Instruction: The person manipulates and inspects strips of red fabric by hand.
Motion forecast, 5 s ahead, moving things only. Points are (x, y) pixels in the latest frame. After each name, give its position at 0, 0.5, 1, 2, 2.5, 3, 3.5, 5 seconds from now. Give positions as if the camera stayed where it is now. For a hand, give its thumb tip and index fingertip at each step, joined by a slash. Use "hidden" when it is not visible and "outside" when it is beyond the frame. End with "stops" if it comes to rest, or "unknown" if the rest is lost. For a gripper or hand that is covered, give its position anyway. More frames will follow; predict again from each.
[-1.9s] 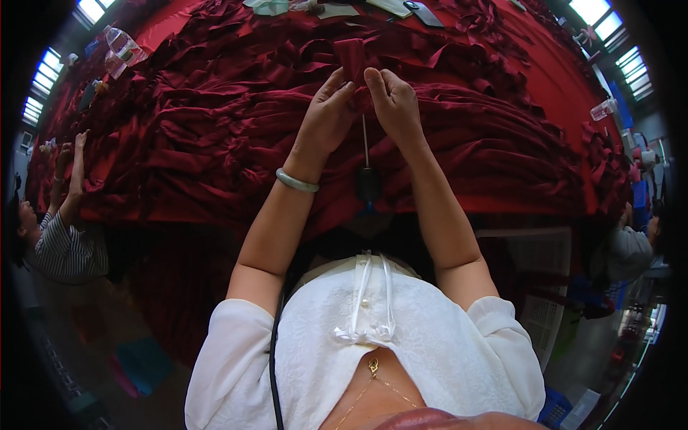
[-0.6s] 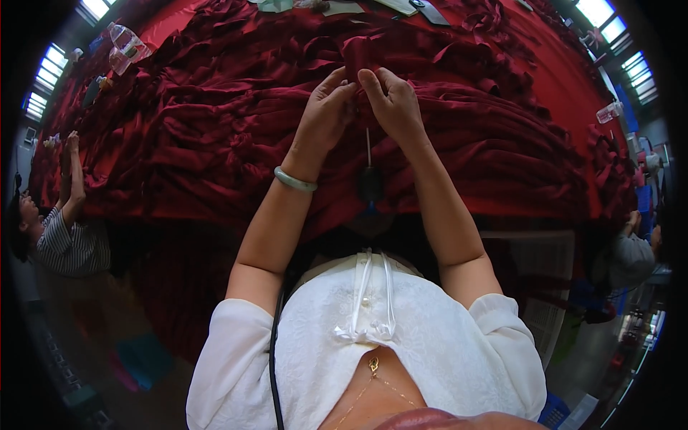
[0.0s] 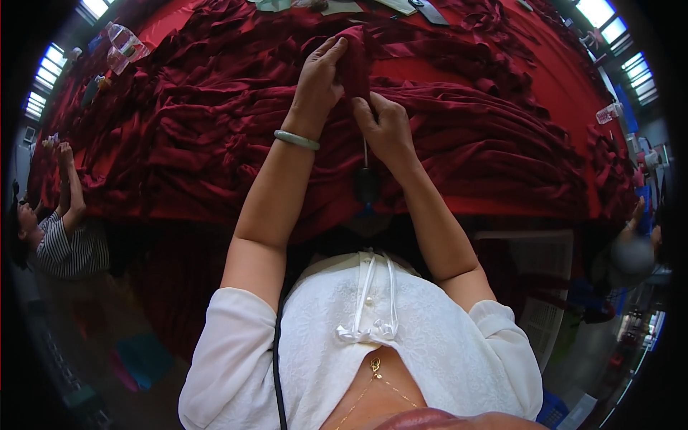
left hand: (343, 39)/(345, 35) (346, 73)/(347, 54) (344, 59)/(346, 48) (338, 53)/(339, 56) (343, 35)/(349, 36) (341, 49)/(343, 41) (345, 57)/(345, 43) (335, 53)/(338, 53)
right hand: (357, 100)/(364, 112) (358, 94)/(364, 107) (350, 84)/(355, 97) (354, 99)/(357, 105) (356, 100)/(355, 107) (357, 108)/(362, 118) (359, 110)/(364, 121) (354, 102)/(359, 117)

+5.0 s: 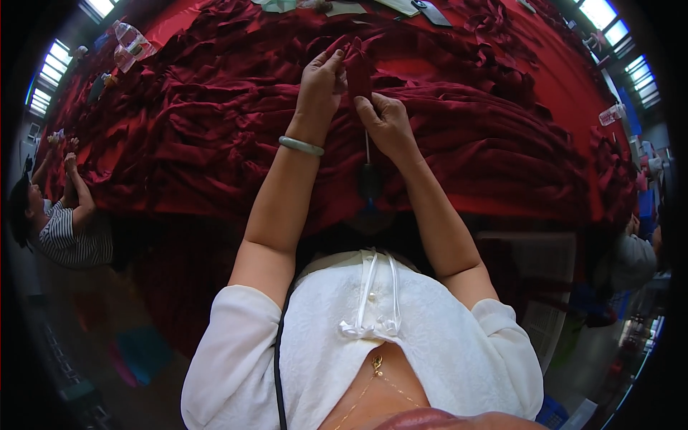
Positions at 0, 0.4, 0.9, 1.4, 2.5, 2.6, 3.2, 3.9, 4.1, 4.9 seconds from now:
dark red fabric strip: (358, 71) (359, 88) (358, 65) (356, 69) (359, 63) (359, 61) (361, 62) (344, 23) outside (356, 32)
left hand: (340, 53)/(344, 53) (334, 110)/(336, 116) (349, 46)/(354, 49) (347, 51)/(351, 52) (352, 48)/(354, 47) (352, 48)/(354, 48) (358, 37)/(362, 41) (341, 4)/(356, 6) outside (346, 46)/(344, 34)
right hand: (358, 102)/(363, 116) (376, 82)/(382, 100) (358, 62)/(371, 79) (359, 55)/(373, 73) (362, 54)/(374, 66) (362, 55)/(373, 69) (365, 59)/(373, 75) outside outside (377, 41)/(377, 35)

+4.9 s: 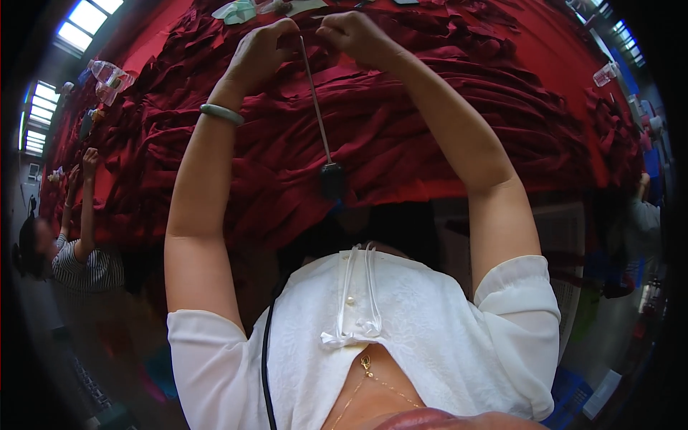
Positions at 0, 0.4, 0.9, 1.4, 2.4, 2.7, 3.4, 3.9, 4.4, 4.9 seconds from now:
dark red fabric strip: (305, 29) (383, 16) (303, 38) (310, 46) (298, 64) (304, 75) (306, 39) (310, 41) (304, 40) (307, 65)
left hand: (298, 45)/(294, 34) (275, 51)/(272, 53) (295, 42)/(298, 45) (302, 42)/(304, 43) (279, 67)/(298, 53) (289, 71)/(306, 67) (301, 38)/(299, 40) (300, 40)/(307, 48) (298, 40)/(302, 42) (301, 43)/(305, 49)
right hand: (327, 33)/(329, 26) (537, 7)/(543, 11) (311, 39)/(308, 42) (321, 40)/(322, 48) (315, 54)/(326, 62) (315, 68)/(326, 71) (313, 37)/(322, 39) (314, 39)/(323, 53) (308, 36)/(318, 52) (311, 62)/(325, 77)

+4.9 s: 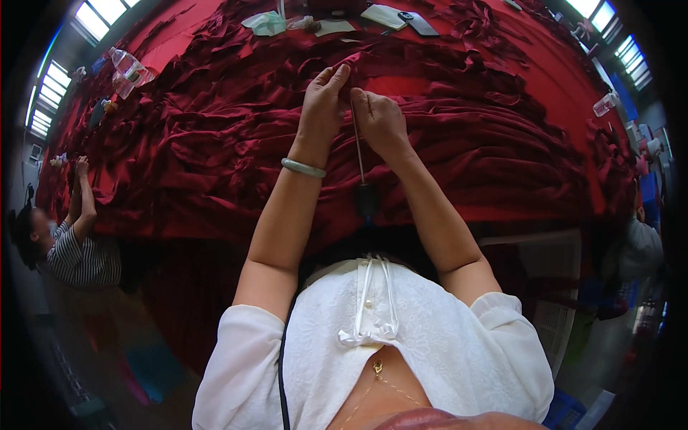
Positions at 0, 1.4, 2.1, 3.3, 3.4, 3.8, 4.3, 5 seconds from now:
dark red fabric strip: (346, 86) (345, 85) (340, 86) (350, 86) (352, 104) (347, 76) (345, 73) (341, 86)
left hand: (344, 65)/(346, 70) (322, 74)/(331, 75) (328, 84)/(338, 88) (349, 98)/(359, 113) (342, 105)/(354, 116) (340, 80)/(346, 89) (340, 55)/(343, 60) (336, 85)/(338, 85)
right hand: (352, 85)/(359, 100) (350, 121)/(355, 90) (345, 79)/(354, 63) (345, 28)/(344, 33) (334, 39)/(338, 36) (352, 95)/(366, 79) (345, 80)/(358, 72) (348, 98)/(353, 93)

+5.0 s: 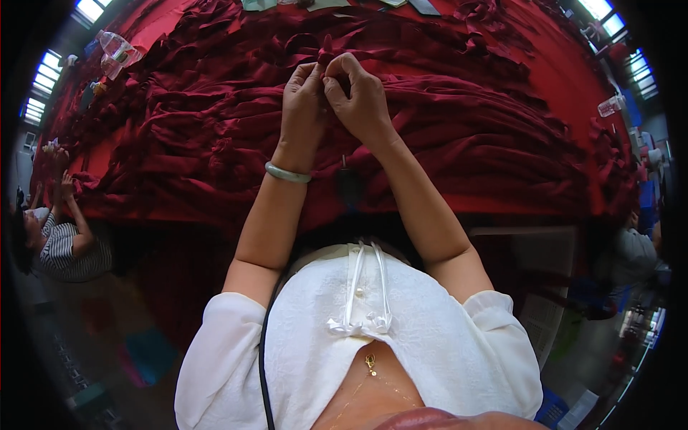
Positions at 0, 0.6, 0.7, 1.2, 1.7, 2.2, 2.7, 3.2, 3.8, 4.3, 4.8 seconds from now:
dark red fabric strip: (325, 64) (332, 51) (332, 56) (328, 57) (328, 54) (328, 56) (326, 57) (330, 57) (331, 55) (333, 60) (336, 71)
left hand: (319, 64)/(321, 64) (324, 39)/(331, 42) (328, 32)/(334, 36) (325, 31)/(329, 38) (311, 43)/(318, 47) (323, 39)/(326, 47) (313, 35)/(314, 39) (324, 38)/(326, 39) (322, 38)/(327, 37) (325, 43)/(327, 39) (327, 43)/(327, 44)
right hand: (331, 78)/(337, 73) (325, 56)/(329, 61) (329, 47)/(321, 59) (328, 66)/(327, 74) (330, 71)/(333, 89) (336, 67)/(347, 70) (325, 55)/(329, 68) (332, 72)/(346, 79) (330, 70)/(345, 78) (335, 72)/(346, 88) (334, 38)/(342, 56)

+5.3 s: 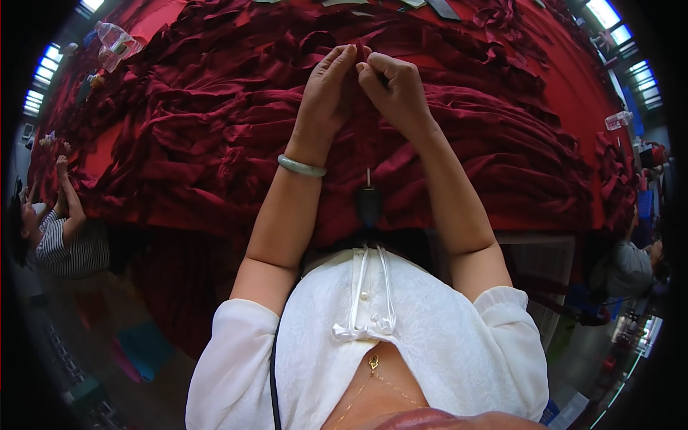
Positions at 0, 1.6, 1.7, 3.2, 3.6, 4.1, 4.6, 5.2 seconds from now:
dark red fabric strip: (360, 71) (356, 19) (348, 17) (444, 99) hidden hidden hidden hidden
dark red fabric strip: hidden hidden hidden (304, 50) (355, 26) (381, 17) (401, 18) (361, 37)
left hand: (351, 51)/(356, 50) (96, 112)/(95, 102) (138, 87)/(138, 79) (301, 69)/(299, 56) (345, 32)/(342, 29) (333, 49)/(330, 46) (302, 42)/(310, 39) (342, 51)/(351, 49)
right hand: (362, 63)/(377, 79) (552, 34)/(556, 42) (572, 70)/(574, 75) (576, 146)/(578, 150) (368, 47)/(368, 36) outside/(459, 1) (505, 14)/(509, 17) (377, 26)/(384, 35)

